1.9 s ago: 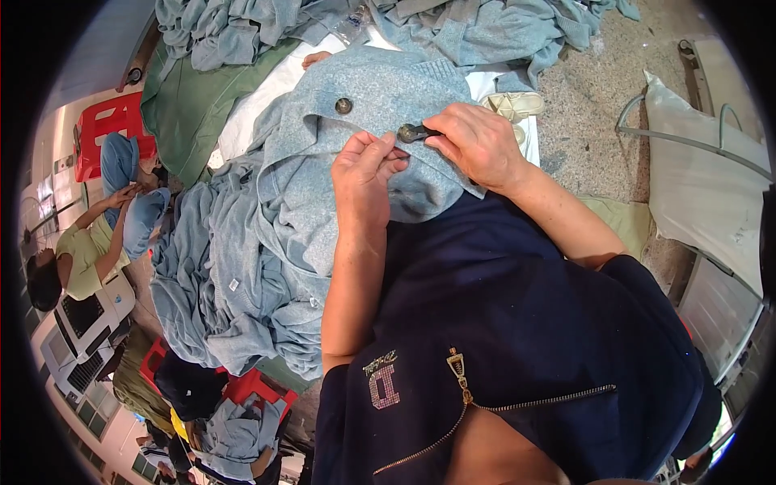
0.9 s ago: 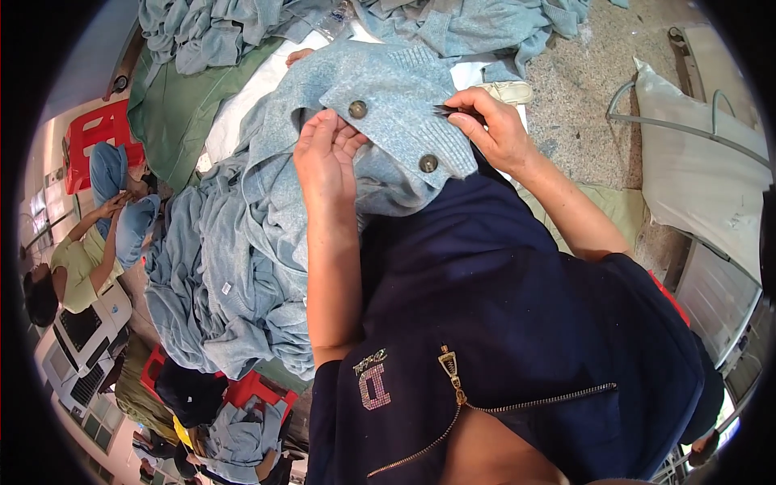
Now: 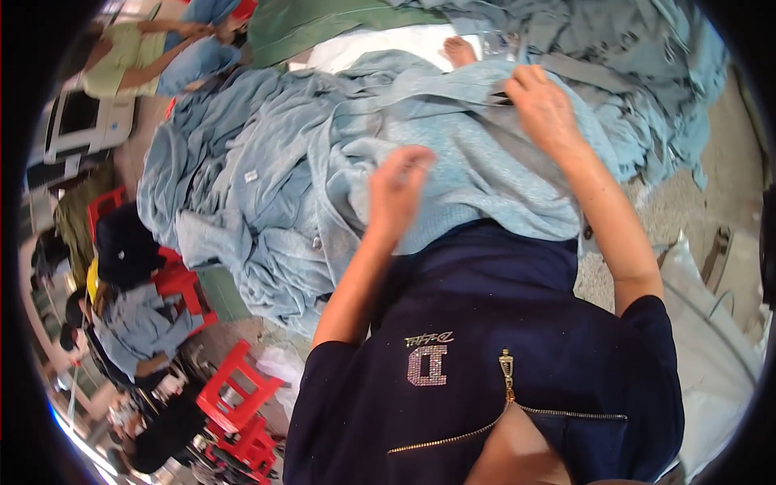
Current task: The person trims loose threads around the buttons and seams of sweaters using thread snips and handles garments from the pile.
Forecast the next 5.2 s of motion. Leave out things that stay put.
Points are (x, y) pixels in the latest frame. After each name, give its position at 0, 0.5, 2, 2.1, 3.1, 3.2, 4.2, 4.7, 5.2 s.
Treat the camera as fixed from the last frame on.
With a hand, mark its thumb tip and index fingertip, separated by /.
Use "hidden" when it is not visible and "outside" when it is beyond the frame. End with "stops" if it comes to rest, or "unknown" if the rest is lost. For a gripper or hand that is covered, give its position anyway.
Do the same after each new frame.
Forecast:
black thread snips: (504, 93) (570, 88) (463, 202) (462, 201) (457, 141) (464, 139) (450, 212) (463, 169) (450, 167)
light blue buttoned cardigan: (467, 158) (453, 153) (465, 146) (464, 145) (469, 158) (470, 158) (460, 148) stops
left hand: (426, 162)/(428, 157) (338, 142)/(319, 144) (413, 159)/(417, 156) (421, 164)/(419, 158) (403, 166)/(396, 162) (396, 173)/(391, 168) (433, 195)/(420, 181) (432, 190)/(425, 181) (409, 169)/(406, 166)
right hand: (519, 99)/(515, 92) (572, 91)/(570, 79) (452, 178)/(445, 170) (451, 178)/(442, 171) (454, 151)/(456, 137) (471, 147)/(470, 134) (451, 194)/(442, 182) (442, 179)/(450, 163) (462, 176)/(458, 161)

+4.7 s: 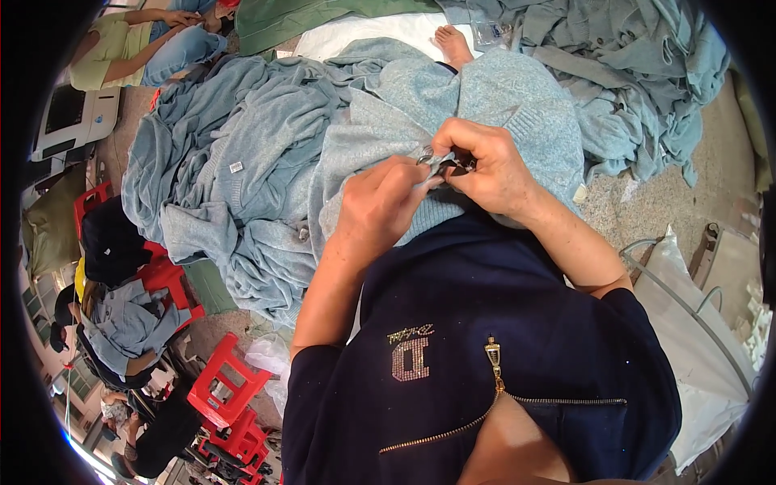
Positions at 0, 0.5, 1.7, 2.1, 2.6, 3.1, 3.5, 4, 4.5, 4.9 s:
black thread snips: (461, 161) (446, 158) (462, 233) (441, 169) (422, 150) (490, 130) (431, 210) (472, 245) (464, 229) (462, 213)
light blue buttoned cardigan: (455, 133) (456, 136) (449, 134) (479, 120) (466, 109) (450, 121) (468, 126) (454, 129) (447, 130) (448, 119)
left hand: (427, 181)/(421, 173) (403, 159)/(402, 156) (435, 203)/(422, 188) (414, 184)/(409, 168) (394, 156)/(393, 152) (322, 189)/(320, 180) (364, 166)/(367, 155) (386, 141)/(400, 153) (412, 171)/(426, 162) (426, 190)/(429, 159)
right hand: (438, 171)/(447, 155) (458, 168)/(455, 153) (460, 206)/(457, 202) (424, 183)/(425, 159) (434, 160)/(432, 147) (489, 141)/(484, 129) (435, 198)/(413, 194) (447, 202)/(438, 190) (444, 188)/(439, 176) (434, 184)/(438, 171)

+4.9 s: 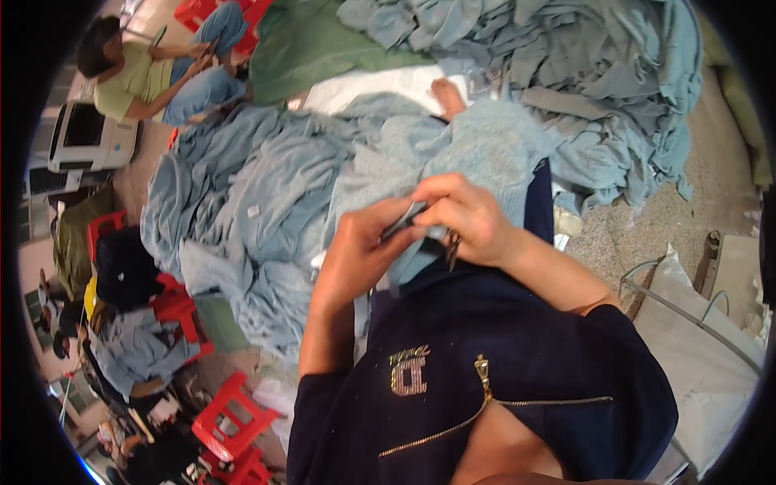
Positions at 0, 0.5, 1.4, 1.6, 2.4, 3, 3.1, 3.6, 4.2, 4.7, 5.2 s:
black thread snips: (451, 249) (431, 227) (434, 191) (440, 196) (427, 209) (472, 219) (478, 216) (476, 148) (569, 143) (608, 144) (464, 205)
light blue buttoned cardigan: (436, 170) (439, 170) (448, 165) (448, 158) (453, 163) (438, 178) (439, 179) (452, 177) (585, 129) stops
light blue buttoned cardigan: hidden hidden hidden hidden hidden hidden hidden hidden (318, 198) (318, 198) (413, 229)
left hand: (421, 231)/(423, 205) (411, 230)/(407, 209) (407, 219)/(404, 209) (399, 212)/(400, 206) (417, 219)/(410, 223) (432, 230)/(427, 216) (427, 234)/(426, 221) (400, 216)/(392, 202) (334, 223)/(330, 221) (350, 196)/(351, 197) (498, 287)/(501, 274)
right hand: (428, 225)/(429, 214) (420, 229)/(413, 210) (417, 214)/(423, 203) (424, 213)/(430, 203) (424, 222)/(424, 208) (451, 223)/(445, 217) (453, 223)/(448, 218) (471, 154)/(460, 143) (724, 176)/(729, 177) (596, 138)/(598, 131) (467, 239)/(441, 229)

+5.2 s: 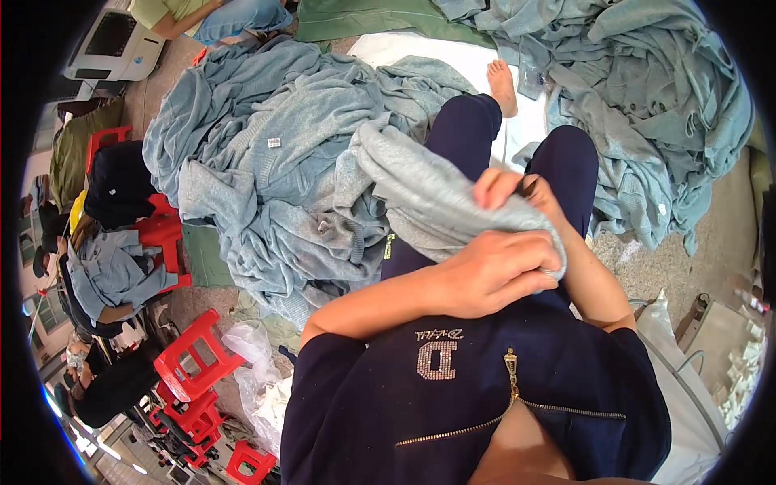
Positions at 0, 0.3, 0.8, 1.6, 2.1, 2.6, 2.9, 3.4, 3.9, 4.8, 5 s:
black thread snips: (524, 189) hidden hidden (586, 203) (597, 152) (587, 139) (593, 162) (604, 226) (594, 214) (538, 230) (516, 190)
light blue buttoned cardigan: (443, 200) (512, 187) (498, 144) (509, 167) (490, 176) (484, 179) (493, 163) (502, 174) (494, 169) (496, 161) (500, 160)
left hand: (541, 282)/(547, 270) (436, 187)/(442, 153) (178, 196)/(162, 151) (419, 149)/(403, 140) (392, 154)/(396, 149) (401, 118)/(388, 111) (398, 106)/(407, 102) (437, 194)/(435, 195) (425, 199)/(411, 202) (464, 203)/(471, 182) (462, 205)/(465, 196)
right hand: (518, 225)/(492, 207) (665, 228)/(647, 196) (710, 223)/(705, 193) (567, 197)/(572, 189) (580, 153)/(588, 150) (581, 136)/(584, 136) (596, 150)/(599, 139) (591, 235)/(595, 216) (584, 223)/(590, 206) (538, 227)/(520, 221) (508, 195)/(491, 190)

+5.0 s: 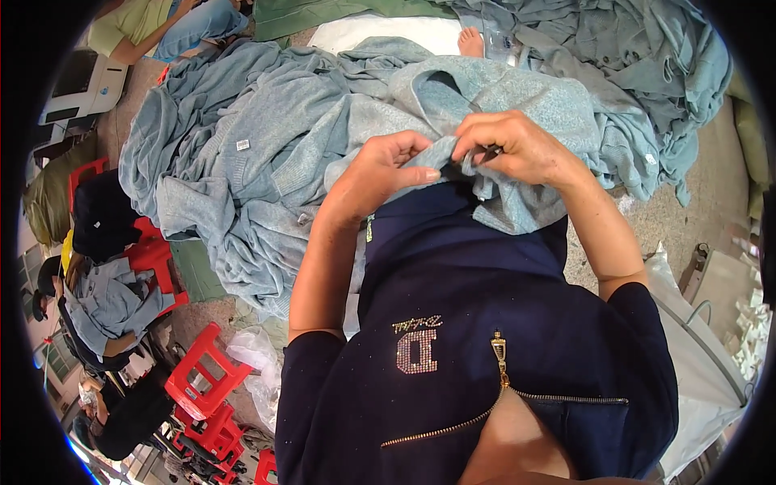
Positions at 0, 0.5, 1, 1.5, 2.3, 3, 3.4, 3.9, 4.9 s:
black thread snips: (490, 152) (551, 107) (555, 181) (508, 174) (508, 144) (522, 146) (528, 145) (494, 202) (495, 157)
light blue buttoned cardigan: (473, 127) (476, 130) (512, 119) (505, 111) (499, 110) (479, 129) (477, 130) (501, 114) (494, 114)
left hand: (434, 175)/(437, 165) (406, 131)/(398, 126) (474, 120)/(476, 116) (479, 152)/(471, 122) (464, 151)/(446, 144) (359, 169)/(354, 159) (353, 154)/(349, 149) (463, 144)/(460, 138) (437, 140)/(438, 133)
right hand: (483, 158)/(462, 155) (525, 123)/(511, 108) (539, 146)/(533, 131) (490, 151)/(491, 131) (482, 143)/(489, 128) (514, 157)/(514, 139) (525, 161)/(520, 144) (488, 170)/(484, 150) (476, 151)/(482, 137)

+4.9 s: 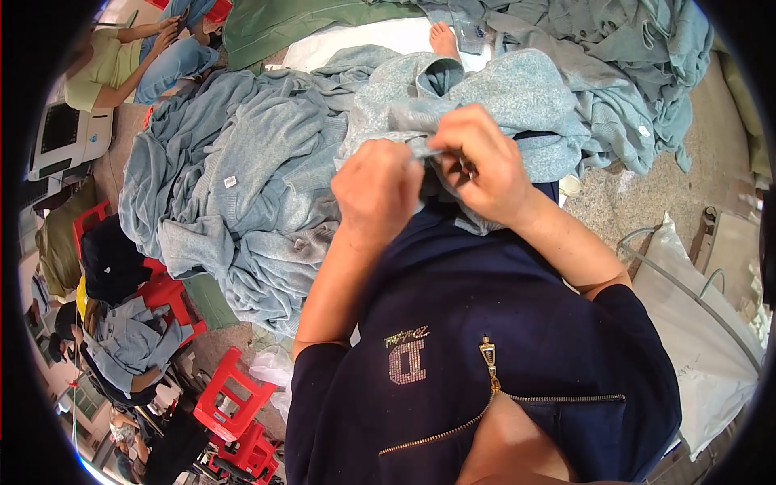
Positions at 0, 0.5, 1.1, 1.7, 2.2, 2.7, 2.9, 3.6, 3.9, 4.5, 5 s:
black thread snips: (466, 166) (507, 151) (447, 227) (455, 184) (452, 201) (492, 155) (461, 178) (504, 140) (475, 256) (458, 185) (405, 176)
light blue buttoned cardigan: (458, 121) (449, 134) (461, 124) (461, 119) (456, 121) (451, 138) (452, 133) (442, 133) (455, 130) (467, 113) (481, 121)
left hand: (405, 158)/(402, 153) (343, 213)/(332, 215) (418, 185)/(406, 171) (418, 178)/(405, 155) (405, 176)/(403, 173) (361, 206)/(360, 191) (362, 203)/(363, 188) (334, 227)/(326, 223) (402, 180)/(403, 179) (425, 194)/(407, 172) (372, 191)/(374, 186)
right hand: (447, 163)/(447, 149) (516, 154)/(507, 142) (444, 188)/(436, 182) (435, 175)/(438, 166) (438, 179)/(439, 171) (473, 164)/(475, 151) (453, 195)/(449, 173) (493, 157)/(485, 145) (456, 195)/(448, 197) (426, 194)/(421, 162) (392, 189)/(395, 173)

